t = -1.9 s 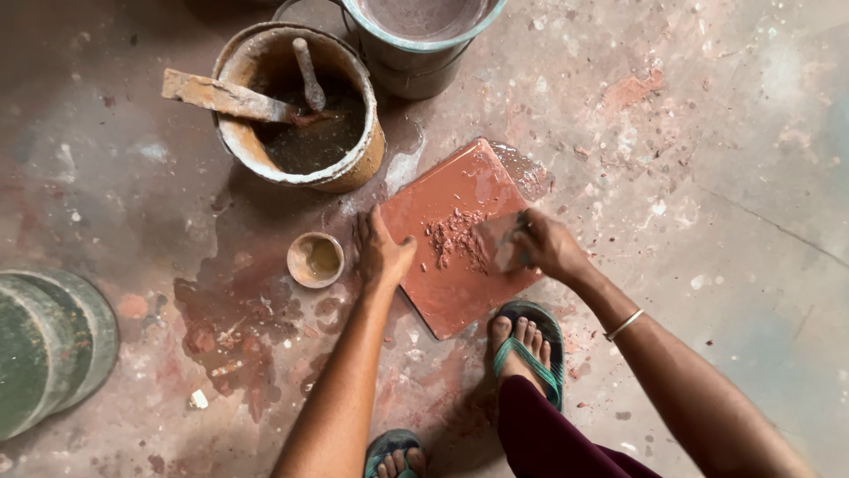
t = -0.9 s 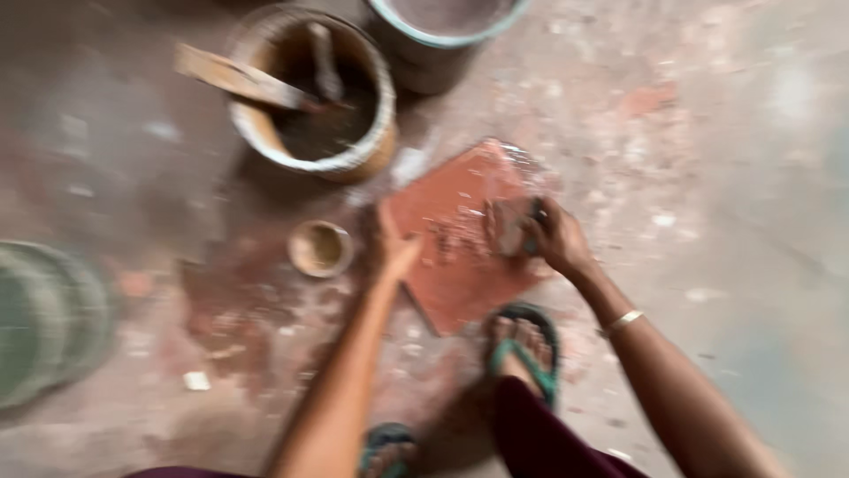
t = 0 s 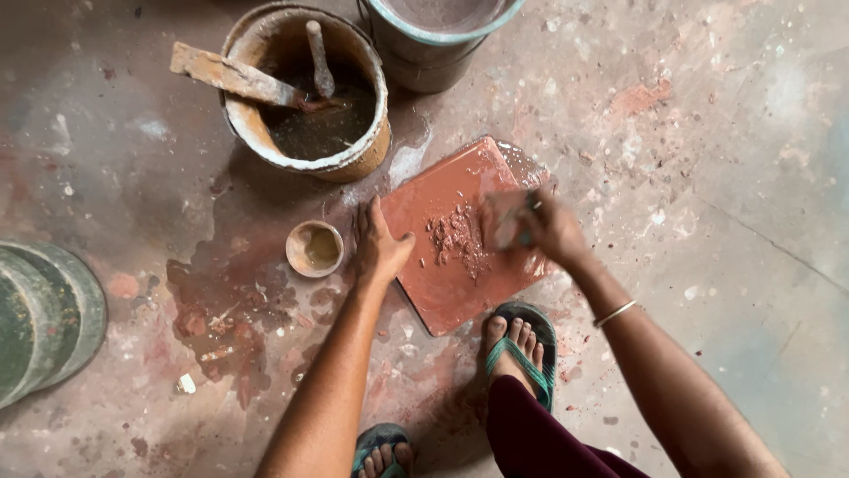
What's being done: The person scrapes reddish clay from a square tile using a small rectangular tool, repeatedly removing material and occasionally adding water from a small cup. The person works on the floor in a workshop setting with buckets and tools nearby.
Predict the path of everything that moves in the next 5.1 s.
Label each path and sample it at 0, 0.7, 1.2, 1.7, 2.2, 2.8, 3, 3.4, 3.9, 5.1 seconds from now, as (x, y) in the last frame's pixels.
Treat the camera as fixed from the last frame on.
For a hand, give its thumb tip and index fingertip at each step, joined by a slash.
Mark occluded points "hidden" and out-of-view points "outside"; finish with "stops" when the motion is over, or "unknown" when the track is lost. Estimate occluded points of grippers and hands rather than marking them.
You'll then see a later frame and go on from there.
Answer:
small rectangular metal scraper: (509, 220) (511, 234) (522, 234) (486, 259) (488, 228) (483, 229) (481, 224) (483, 220) (479, 232) (460, 256)
right hand: (514, 216)/(518, 218) (527, 224)/(529, 225) (526, 236)/(528, 232) (502, 247)/(507, 239) (501, 218)/(504, 216) (494, 211)/(503, 206) (489, 207)/(501, 204) (488, 205)/(490, 218) (488, 209)/(495, 208) (480, 222)/(482, 215)

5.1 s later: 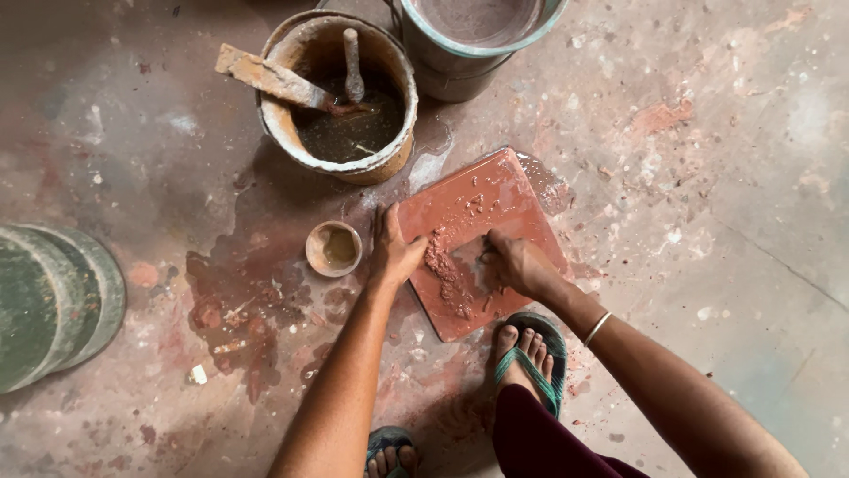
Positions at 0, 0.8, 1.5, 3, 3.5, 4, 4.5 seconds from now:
square reddish clay-coated tile: (479, 243) (480, 243) (478, 244) (489, 243) (535, 228) (470, 172) (424, 154)
small rectangular metal scraper: (475, 264) (540, 172) (534, 194) (583, 265) (714, 240) (680, 154) (647, 58)
left hand: (425, 235)/(390, 195) (424, 239)/(389, 198) (420, 238)/(386, 199) (409, 295)/(412, 286) (413, 287)/(414, 268) (328, 242)/(362, 220) (267, 214)/(344, 187)
right hand: (496, 232)/(498, 226) (553, 155)/(557, 161) (549, 178)/(552, 187) (615, 259)/(602, 265) (771, 242)/(748, 240) (762, 137)/(729, 129) (693, 19)/(683, 20)

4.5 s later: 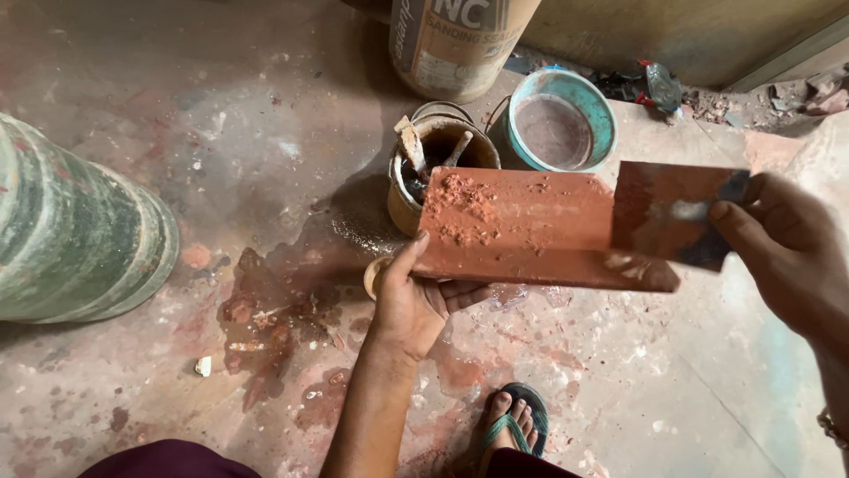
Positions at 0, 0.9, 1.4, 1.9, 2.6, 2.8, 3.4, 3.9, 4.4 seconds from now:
square reddish clay-coated tile: (537, 228) (528, 241) (533, 232) (540, 240) (540, 241) (540, 238) (535, 241) (537, 238) (529, 246)
small rectangular metal scraper: (678, 215) (471, 198) (471, 271) (473, 175) (475, 156) (593, 224) (489, 227) (598, 214) (505, 176)
left hand: (419, 235)/(463, 235) (433, 254)/(467, 241) (430, 251)/(468, 243) (441, 256)/(480, 250) (451, 262)/(475, 248) (449, 260)/(476, 245) (437, 267)/(476, 258) (430, 268)/(466, 258) (420, 274)/(457, 267)
right hand: (707, 203)/(698, 202) (503, 199)/(477, 196) (527, 263)/(481, 258) (531, 169)/(502, 172) (514, 154)/(498, 155) (634, 235)/(594, 228) (549, 221)/(507, 228) (634, 206)/(596, 204) (542, 166)/(513, 178)

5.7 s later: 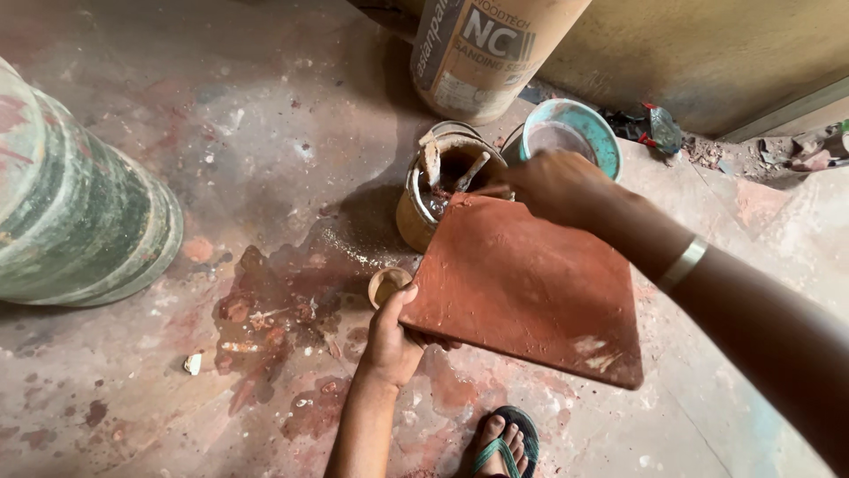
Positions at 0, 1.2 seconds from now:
square reddish clay-coated tile: (528, 287) (587, 295)
small rectangular metal scraper: (488, 190) (731, 255)
left hand: (411, 286)/(441, 279) (507, 306)/(527, 293)
right hand: (522, 194)/(511, 197) (763, 255)/(742, 248)

